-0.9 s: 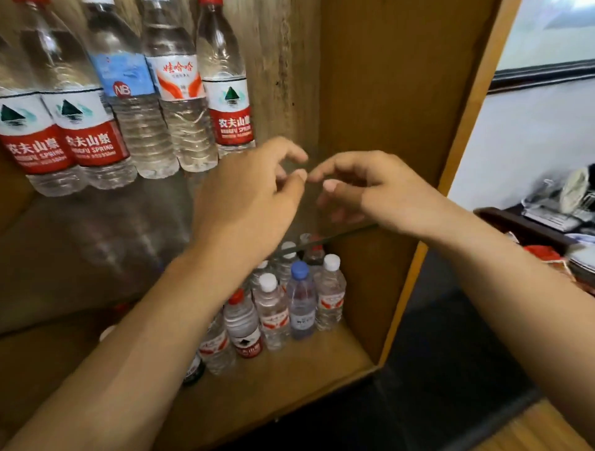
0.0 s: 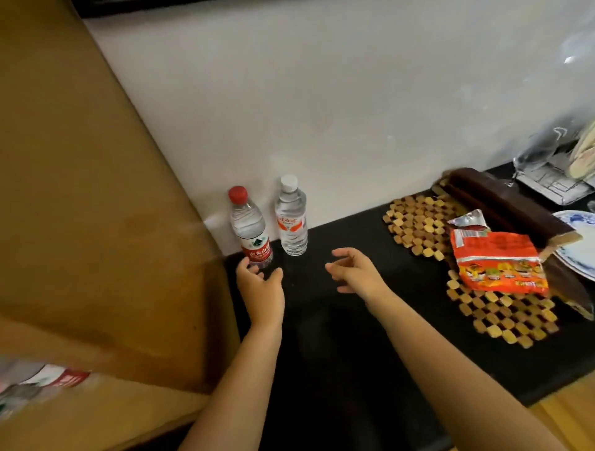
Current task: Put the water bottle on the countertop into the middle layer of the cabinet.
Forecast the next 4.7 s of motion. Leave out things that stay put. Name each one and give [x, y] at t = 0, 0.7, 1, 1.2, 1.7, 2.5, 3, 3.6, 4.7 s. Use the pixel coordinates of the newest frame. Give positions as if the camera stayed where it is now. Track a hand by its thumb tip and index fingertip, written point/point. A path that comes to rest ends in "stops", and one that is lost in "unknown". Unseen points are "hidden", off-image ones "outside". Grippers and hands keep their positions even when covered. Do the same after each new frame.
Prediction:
red-capped water bottle: [250, 230] [252, 229] [265, 244] [277, 278] [252, 446] hidden hidden outside outside
white-capped water bottle with red and white label: [291, 217] [294, 214] [300, 233] [312, 264] [304, 419] hidden hidden hidden outside
left hand: [279, 269]/[245, 256] [262, 230]/[236, 227] [278, 246]/[253, 238] [293, 285]/[263, 265] [277, 439]/[257, 393] unknown
right hand: [324, 264]/[330, 252] [283, 224]/[296, 199] [291, 244]/[303, 214] [304, 278]/[311, 240] [292, 427]/[312, 366] unknown

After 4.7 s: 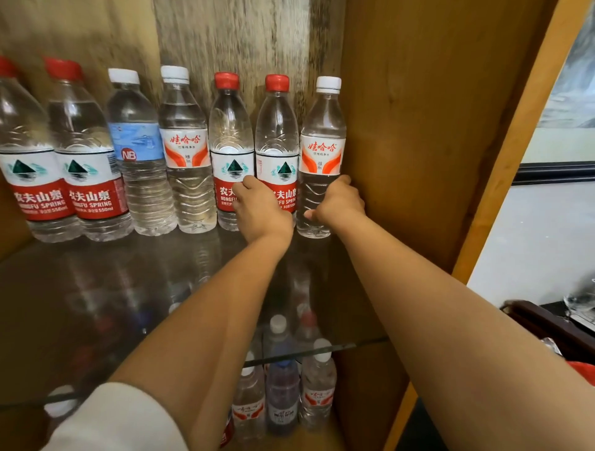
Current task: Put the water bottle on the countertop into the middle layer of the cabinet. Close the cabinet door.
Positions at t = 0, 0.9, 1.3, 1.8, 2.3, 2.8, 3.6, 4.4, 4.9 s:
white-capped water bottle with red and white label: [322, 160] [316, 154] [316, 153] [315, 172] [315, 172] [315, 172] hidden hidden hidden
left hand: [289, 211]/[253, 183] [282, 209]/[266, 175] [269, 212]/[256, 183] [270, 241]/[262, 204] outside unknown
right hand: [301, 210]/[335, 184] [298, 201]/[314, 193] [296, 193]/[338, 177] [286, 211]/[311, 185] [278, 410]/[256, 406] unknown

